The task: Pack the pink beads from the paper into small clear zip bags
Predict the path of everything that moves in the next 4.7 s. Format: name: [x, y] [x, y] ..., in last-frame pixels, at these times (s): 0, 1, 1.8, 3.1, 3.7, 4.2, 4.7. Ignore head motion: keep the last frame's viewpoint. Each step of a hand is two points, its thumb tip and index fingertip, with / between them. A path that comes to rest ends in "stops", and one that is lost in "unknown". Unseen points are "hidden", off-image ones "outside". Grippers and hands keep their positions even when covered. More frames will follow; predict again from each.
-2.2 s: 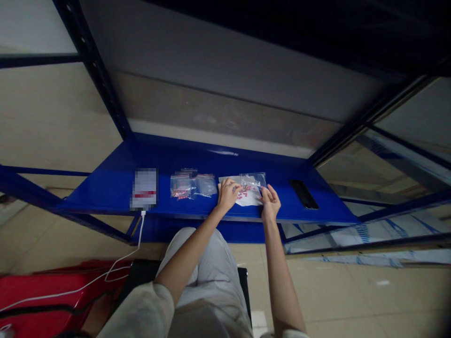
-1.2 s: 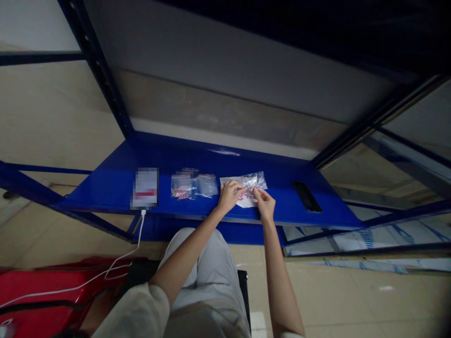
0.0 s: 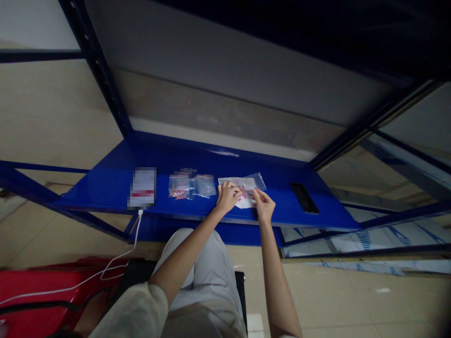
small clear zip bag: [254, 184] [258, 186] [260, 188] [254, 201] [234, 244] outside outside
left hand: [242, 193]/[241, 195] [243, 193]/[242, 194] [239, 193]/[239, 194] [250, 206]/[253, 191] [231, 245]/[235, 244] [185, 328]/[203, 317] outside
right hand: [254, 191]/[254, 189] [254, 192]/[256, 188] [256, 192]/[256, 190] [258, 197]/[261, 188] [238, 236]/[236, 235] [212, 321]/[210, 321] outside

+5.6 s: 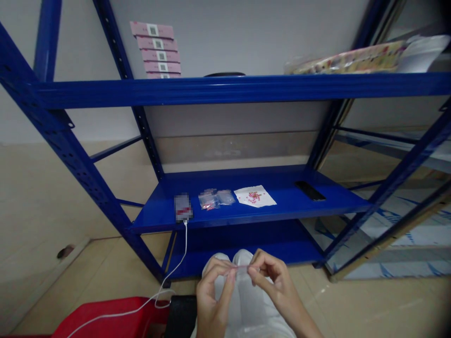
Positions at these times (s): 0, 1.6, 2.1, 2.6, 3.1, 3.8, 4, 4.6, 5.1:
small clear zip bag: [242, 279] [223, 283] [205, 266] [190, 262] [217, 243] [225, 196] stops
right hand: [248, 267]/[253, 277] [226, 264]/[232, 276] [204, 248]/[210, 258] [190, 243]/[197, 251] [218, 231]/[217, 218] [228, 191]/[229, 192] [235, 190]/[234, 191] [226, 202]/[229, 191] [217, 202]/[220, 193]

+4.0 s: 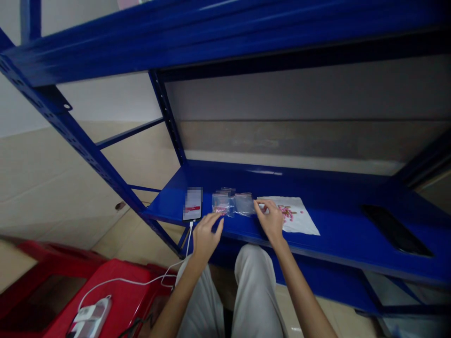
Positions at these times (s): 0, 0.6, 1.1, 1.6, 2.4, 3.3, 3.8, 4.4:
small clear zip bag: hidden [222, 200] [223, 202] [224, 238] [245, 284] [236, 290] [235, 283] [234, 318]
left hand: [222, 222]/[223, 215] [220, 206]/[217, 199] [218, 214]/[219, 203] [213, 246]/[222, 250] [220, 275]/[216, 284] [238, 299]/[234, 321] [227, 297]/[230, 311] [216, 333]/outside
right hand: [257, 202]/[256, 202] [242, 214]/[250, 200] [232, 209]/[238, 198] [235, 238]/[231, 234] [248, 294]/[243, 275] [239, 311]/[236, 290] [254, 289]/[250, 290] [247, 325]/[243, 293]

